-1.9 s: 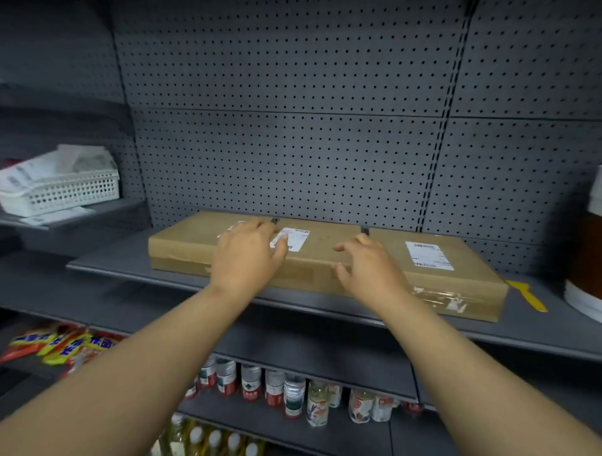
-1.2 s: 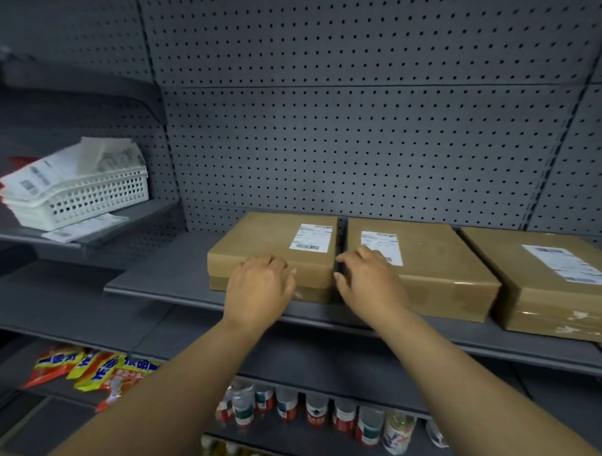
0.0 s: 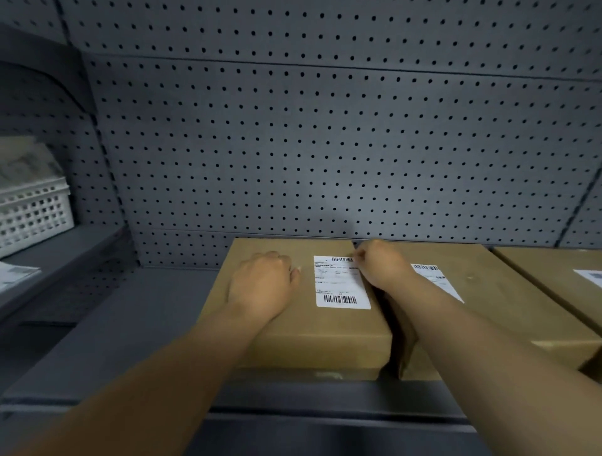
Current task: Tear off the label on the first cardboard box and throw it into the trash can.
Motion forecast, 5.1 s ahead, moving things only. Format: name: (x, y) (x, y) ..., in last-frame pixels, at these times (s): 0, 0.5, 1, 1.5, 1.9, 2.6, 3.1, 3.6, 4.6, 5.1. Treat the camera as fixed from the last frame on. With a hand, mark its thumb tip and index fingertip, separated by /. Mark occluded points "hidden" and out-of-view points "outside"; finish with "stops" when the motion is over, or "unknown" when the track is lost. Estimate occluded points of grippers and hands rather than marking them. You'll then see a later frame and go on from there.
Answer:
white shipping label: (340, 282) (340, 282) (340, 282) (340, 282) (340, 282) (340, 282) (340, 282) (341, 281) (340, 290) (368, 234)
right hand: (366, 255)/(357, 263) (360, 248)/(358, 258) (356, 247)/(358, 258) (370, 254)/(364, 260) (354, 254)/(357, 265) (358, 254)/(356, 259) (371, 257)/(363, 266) (356, 248)/(355, 255) (316, 257)/(316, 263) (360, 189)/(360, 196)

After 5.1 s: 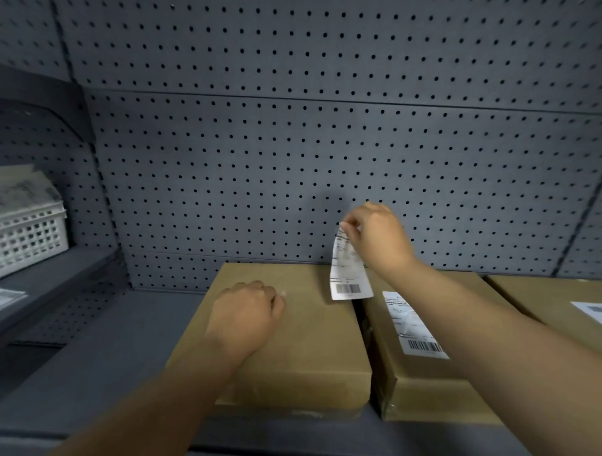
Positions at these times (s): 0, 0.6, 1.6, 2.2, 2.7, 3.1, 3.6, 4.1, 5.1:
white shipping label: (348, 265) (298, 249) (253, 273) (252, 276) (252, 280) (249, 285) (258, 296) (261, 301) (250, 292)
left hand: (282, 291)/(267, 309) (283, 245)/(306, 237) (257, 262)/(254, 255) (258, 268)/(254, 264) (267, 276)/(257, 271) (264, 279)/(254, 271) (268, 288)/(261, 279) (272, 289)/(266, 280) (249, 292)/(242, 287)
right hand: (344, 217)/(346, 224) (320, 216)/(311, 229) (303, 295)/(302, 299) (332, 273)/(331, 281) (331, 274)/(328, 280) (332, 283)/(335, 293) (310, 317)/(308, 319) (316, 338)/(314, 340) (315, 272)/(314, 275)

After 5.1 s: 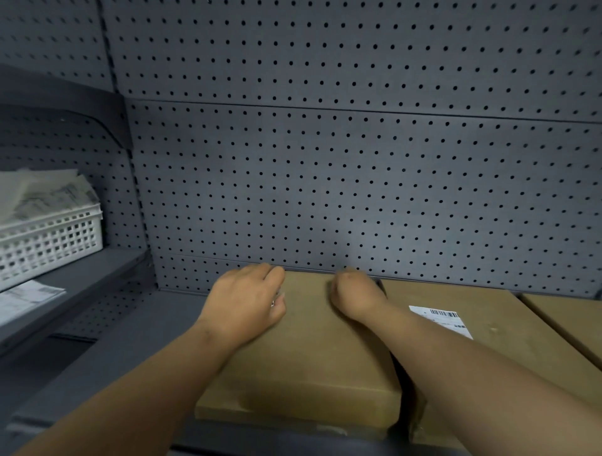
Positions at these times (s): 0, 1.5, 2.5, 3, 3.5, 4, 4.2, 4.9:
white shipping label: (274, 300) hidden hidden outside outside outside outside outside
left hand: (274, 300)/(267, 295) (564, 327)/(563, 333) outside outside outside outside outside outside
right hand: (338, 282)/(337, 285) outside outside outside outside outside outside outside

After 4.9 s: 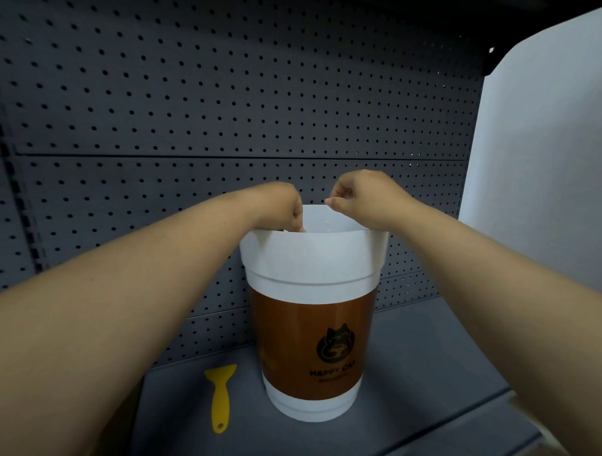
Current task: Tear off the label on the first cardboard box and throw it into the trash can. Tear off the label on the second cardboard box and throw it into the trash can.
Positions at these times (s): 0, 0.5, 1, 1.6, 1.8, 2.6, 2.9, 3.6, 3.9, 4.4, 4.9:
white shipping label: (292, 230) (313, 231) hidden hidden hidden hidden hidden hidden hidden hidden hidden
left hand: (305, 228)/(297, 233) (294, 228)/(293, 227) (318, 208)/(300, 223) (197, 201)/(183, 217) (92, 241)/(73, 259) outside outside outside outside outside outside
right hand: (326, 196)/(332, 201) (326, 195)/(332, 199) (330, 194)/(335, 197) (222, 198)/(231, 204) (107, 236)/(124, 243) outside outside outside outside outside outside

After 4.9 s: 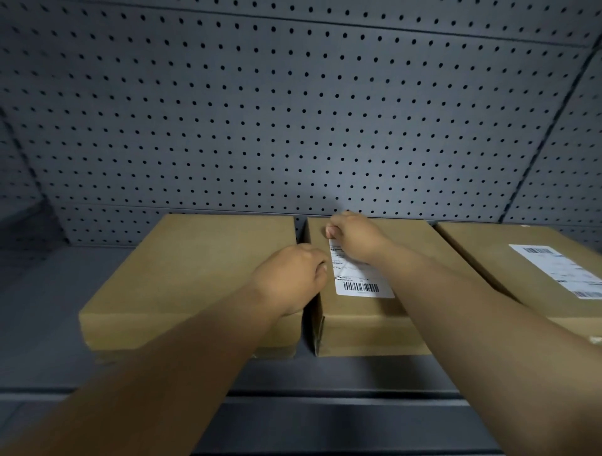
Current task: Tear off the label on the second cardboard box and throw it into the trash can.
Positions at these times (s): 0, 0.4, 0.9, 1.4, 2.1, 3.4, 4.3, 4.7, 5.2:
white shipping label: (359, 270) (360, 269) (361, 272) (360, 274) (363, 272) (379, 214) (387, 202) (358, 196) (315, 204)
left hand: (323, 259)/(320, 264) (322, 260)/(321, 264) (322, 261)/(320, 264) (322, 259)/(322, 261) (320, 259)/(318, 266) (325, 263)/(328, 262) (369, 201)/(367, 181) (330, 181)/(328, 176) (317, 201)/(299, 200)
right hand: (339, 234)/(330, 239) (339, 226)/(333, 232) (352, 233)/(346, 239) (336, 243)/(328, 242) (350, 240)/(344, 245) (403, 194)/(392, 198) (377, 175)/(365, 180) (392, 171)/(376, 173) (370, 252)/(367, 254)

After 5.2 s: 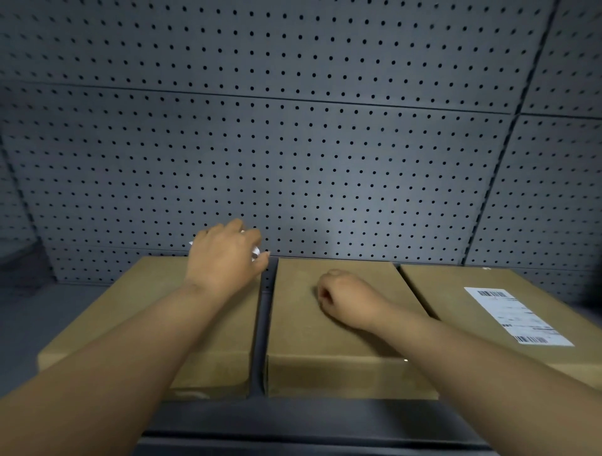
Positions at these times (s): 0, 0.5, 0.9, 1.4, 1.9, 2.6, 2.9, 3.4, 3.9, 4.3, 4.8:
white shipping label: (254, 251) (258, 263) (257, 267) (255, 265) (263, 272) (265, 273) (282, 266) (475, 228) outside outside outside
left hand: (268, 246)/(253, 245) (270, 262)/(260, 251) (271, 264)/(259, 247) (264, 267)/(256, 247) (270, 272)/(269, 251) (275, 277)/(275, 238) (293, 275)/(292, 239) (489, 239)/(489, 201) outside outside outside
right hand: (323, 294)/(322, 296) (323, 282)/(324, 285) (308, 289)/(306, 292) (302, 292)/(301, 296) (312, 321)/(312, 324) (342, 308)/(340, 310) (340, 329)/(340, 331) (587, 241)/(578, 246) outside outside outside

